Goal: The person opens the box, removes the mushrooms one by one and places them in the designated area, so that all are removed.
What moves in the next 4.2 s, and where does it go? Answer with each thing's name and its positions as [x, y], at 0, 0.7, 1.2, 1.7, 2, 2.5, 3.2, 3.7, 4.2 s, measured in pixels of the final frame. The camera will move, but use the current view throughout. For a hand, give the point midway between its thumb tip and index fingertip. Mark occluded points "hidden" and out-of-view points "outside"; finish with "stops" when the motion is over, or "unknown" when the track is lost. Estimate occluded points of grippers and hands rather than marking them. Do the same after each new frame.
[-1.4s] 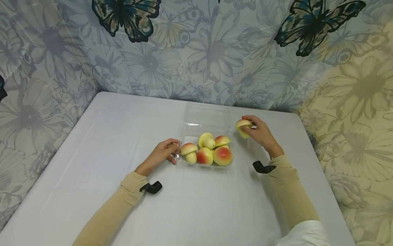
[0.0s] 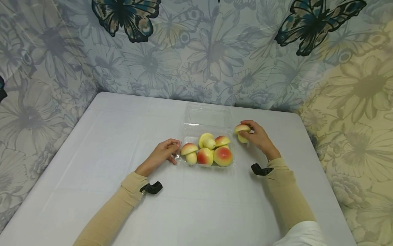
left hand: [185, 145] [185, 145] [185, 145] [185, 145] [186, 145] [185, 146] [184, 154] [185, 158] [184, 159]
right hand: [246, 127] [245, 129] [245, 128] [246, 129] [245, 130] [243, 130] [245, 118] [226, 116] [208, 125]

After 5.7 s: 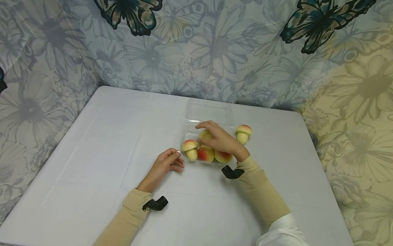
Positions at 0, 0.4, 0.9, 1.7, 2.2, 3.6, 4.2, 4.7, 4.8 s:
yellow toy mushroom with red cap: [206, 137] [206, 137] [207, 138] [207, 138] [206, 138] [206, 136] [213, 130] [220, 127] [220, 127]
right hand: [202, 134] [205, 135] [206, 134] [205, 135] [206, 137] [208, 133] [218, 127] [223, 125] [224, 125]

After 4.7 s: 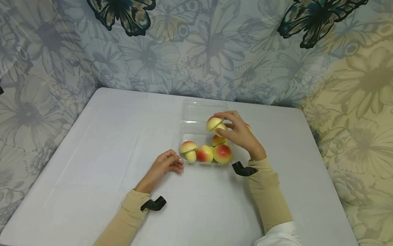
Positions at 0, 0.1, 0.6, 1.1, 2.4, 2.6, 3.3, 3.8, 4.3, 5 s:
yellow toy mushroom with red cap: [216, 126] [217, 126] [218, 126] [225, 122] [251, 117] [253, 117] [260, 119] [263, 121] [263, 123] [262, 126]
right hand: [221, 124] [222, 124] [223, 123] [231, 118] [258, 112] [261, 111] [269, 114] [272, 115] [272, 117] [270, 121]

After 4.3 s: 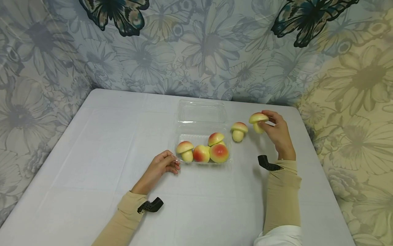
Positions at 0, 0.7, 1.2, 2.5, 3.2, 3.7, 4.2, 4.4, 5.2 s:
yellow toy mushroom with red cap: [259, 122] [257, 125] [257, 126] [255, 129] stops
right hand: [267, 116] [266, 120] [265, 121] [263, 124] [263, 125] [263, 124] [266, 118] [267, 116] [266, 112]

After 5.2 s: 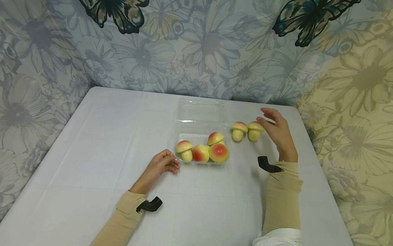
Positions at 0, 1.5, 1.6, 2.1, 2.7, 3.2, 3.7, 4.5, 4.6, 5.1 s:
right hand: [266, 112] [233, 119] [231, 120] [222, 125] [217, 130] [215, 134] [214, 135] stops

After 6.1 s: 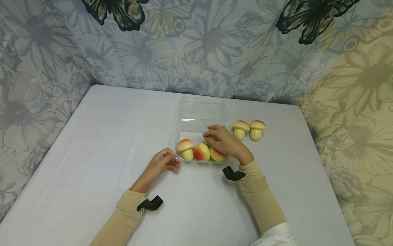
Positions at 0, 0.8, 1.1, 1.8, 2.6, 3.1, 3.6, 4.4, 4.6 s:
yellow toy mushroom with red cap: [212, 139] [213, 138] [212, 139] [211, 138] [212, 135] [214, 132] [217, 129] [224, 124] [226, 123]
right hand: [211, 139] [213, 137] [213, 139] [213, 141] [214, 133] [216, 131] [220, 128] [227, 122] [229, 120]

